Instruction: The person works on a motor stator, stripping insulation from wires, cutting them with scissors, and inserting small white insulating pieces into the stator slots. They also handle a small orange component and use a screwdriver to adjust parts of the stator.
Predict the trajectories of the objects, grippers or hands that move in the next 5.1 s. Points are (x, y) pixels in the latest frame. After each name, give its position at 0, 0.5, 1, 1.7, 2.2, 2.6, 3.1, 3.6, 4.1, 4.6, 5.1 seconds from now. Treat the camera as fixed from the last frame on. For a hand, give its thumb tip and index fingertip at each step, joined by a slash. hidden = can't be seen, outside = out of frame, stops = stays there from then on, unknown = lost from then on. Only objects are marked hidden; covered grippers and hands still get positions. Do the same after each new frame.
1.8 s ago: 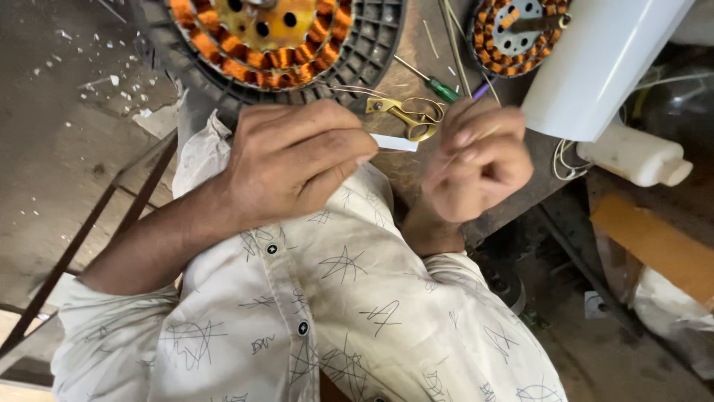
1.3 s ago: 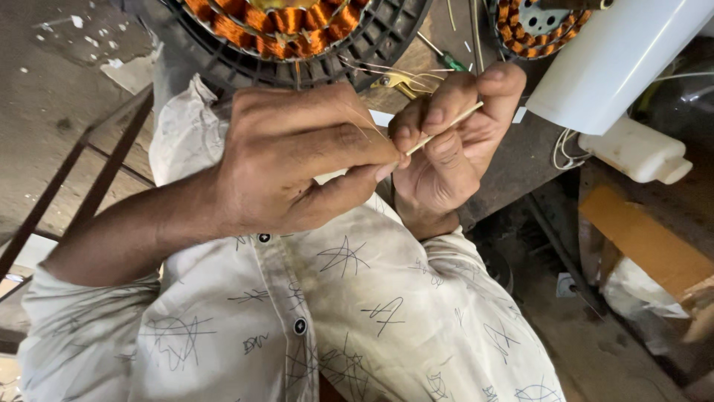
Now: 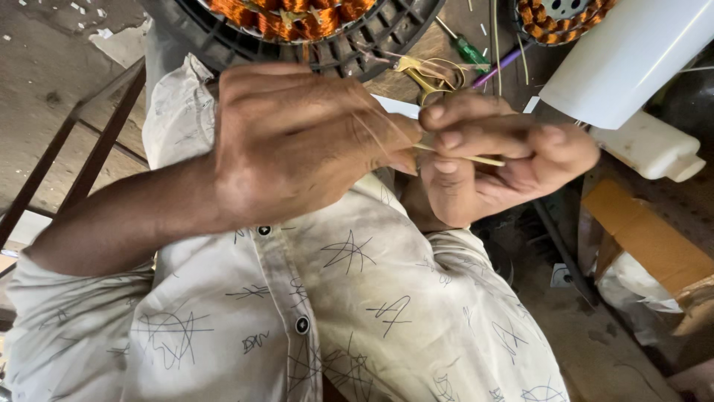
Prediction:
cream insulating sleeve: (460, 155) (440, 112) (414, 99) (354, 129) (377, 80) hidden hidden hidden hidden hidden hidden
cream insulating sleeve: hidden hidden hidden hidden hidden hidden hidden (470, 181) (406, 149) (413, 163) (413, 154)
left hand: (426, 158)/(424, 124) (346, 98)/(365, 78) (337, 89)/(351, 67) (337, 113)/(328, 89) (323, 116)/(313, 101) (322, 140)/(325, 138) (316, 139)/(341, 139) (344, 160)/(343, 153) (350, 177)/(346, 170) (355, 184)/(346, 170) (322, 130)/(331, 128)
right hand: (403, 176)/(532, 111) (438, 107)/(529, 84) (476, 101)/(574, 86) (334, 217)/(377, 237) outside (366, 78)/(370, 64) (324, 91)/(342, 85) (436, 202)/(438, 185) (417, 161)/(442, 126) (417, 171)/(450, 140) (406, 166)/(426, 145)

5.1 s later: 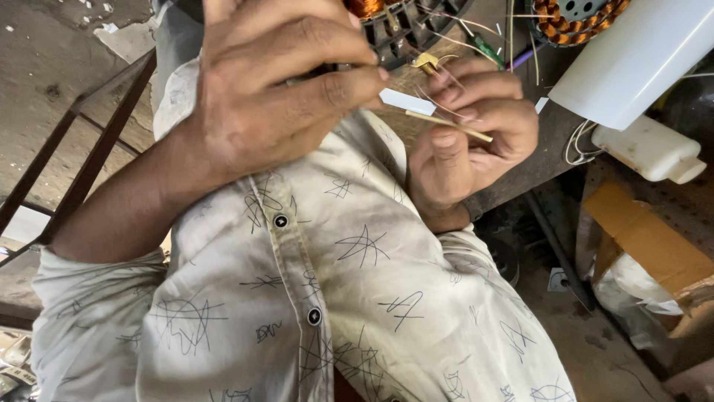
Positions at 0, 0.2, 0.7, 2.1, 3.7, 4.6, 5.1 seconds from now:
large copper-wound stator: (363, 7) (363, 7) (363, 7) (363, 7) outside outside outside
black plastic wire spool: (407, 28) (407, 28) (407, 28) (407, 28) outside outside outside
cream insulating sleeve: (448, 125) (433, 118) (418, 117) hidden hidden hidden hidden
left hand: (357, 92)/(370, 88) (343, 87)/(371, 80) (340, 89)/(357, 76) (268, 71)/(248, 28) (283, 61)/outside unknown
right hand: (442, 137)/(461, 118) (421, 130)/(444, 116) (387, 110)/(414, 106) (283, 93)/(282, 50) outside (661, 87)/(695, 84) unknown

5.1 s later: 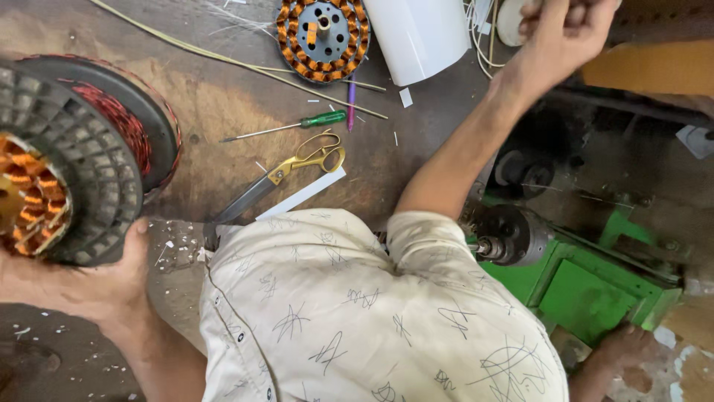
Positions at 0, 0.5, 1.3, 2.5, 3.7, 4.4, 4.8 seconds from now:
large copper-wound stator: (25, 195) (12, 233) stops
black plastic wire spool: (89, 162) (107, 218) stops
brass-handled scissors: (279, 173) (260, 186) (312, 167) (280, 191) (276, 192) (279, 195) (271, 194)
short white insulating strip: hidden (207, 209) (188, 192) (221, 177) (218, 178) (208, 183) (216, 180)
left hand: (147, 230)/outside (216, 199)/(212, 193) (185, 182)/(179, 174) (218, 170)/(208, 161) (213, 172)/(205, 166) (205, 171)/(194, 163) (212, 173)/(203, 165)

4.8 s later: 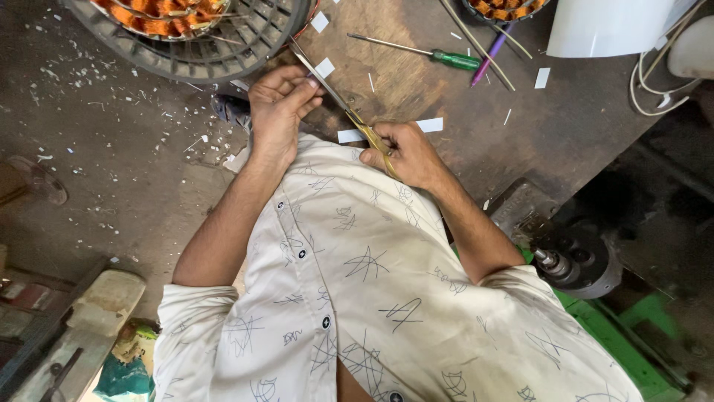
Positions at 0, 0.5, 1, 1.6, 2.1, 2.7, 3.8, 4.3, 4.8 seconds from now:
large copper-wound stator: (162, 13) (162, 13) (162, 13) (162, 13) outside outside outside outside (240, 38)
black plastic wire spool: (229, 51) (229, 51) (229, 51) (229, 51) (200, 40) (230, 77) outside outside (306, 58)
brass-handled scissors: (355, 117) (370, 118) (397, 118) stops
left hand: (322, 62)/(318, 48) (319, 58)/(318, 46) (321, 25)/outside (224, 76)/(220, 66) outside (190, 72)/(90, 20) (234, 75)/outside (239, 81)/outside (255, 102)/(163, 34)
right hand: (355, 158)/(380, 154) (370, 156)/(393, 150) (401, 38)/(388, 16) (312, 89)/(303, 58) (266, 100)/(249, 92) outside outside outside outside

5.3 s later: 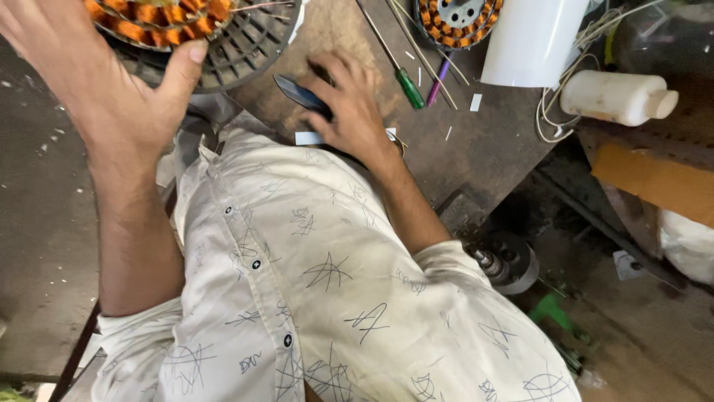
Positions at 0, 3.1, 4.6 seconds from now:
large copper-wound stator: (156, 17) outside outside
black plastic wire spool: (234, 56) (241, 12) (129, 63)
brass-handled scissors: (312, 103) (348, 136) (348, 136)
left hand: (191, 68)/outside (199, 53)/outside (168, 64)/outside
right hand: (309, 109)/(310, 79) (294, 64)/(283, 48) (247, 29)/outside

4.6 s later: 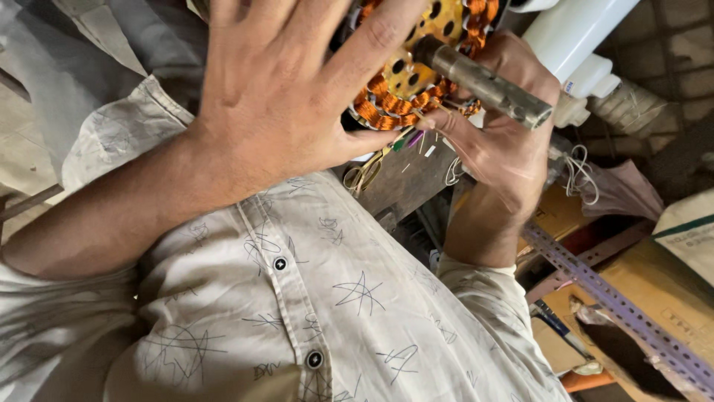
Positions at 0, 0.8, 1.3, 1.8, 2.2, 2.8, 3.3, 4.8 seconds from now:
large copper-wound stator: (413, 61) hidden hidden (363, 35) (386, 16) (397, 9) (401, 6) hidden
black plastic wire spool: (351, 117) hidden hidden (402, 88) (427, 107) outside outside hidden
right hand: (427, 122)/(467, 81) (414, 91)/(425, 86) (281, 127)/(300, 99) (380, 103)/(387, 95) (443, 65)/(457, 60) (433, 76)/(462, 69) (421, 64)/(458, 40) (283, 131)/(304, 108)

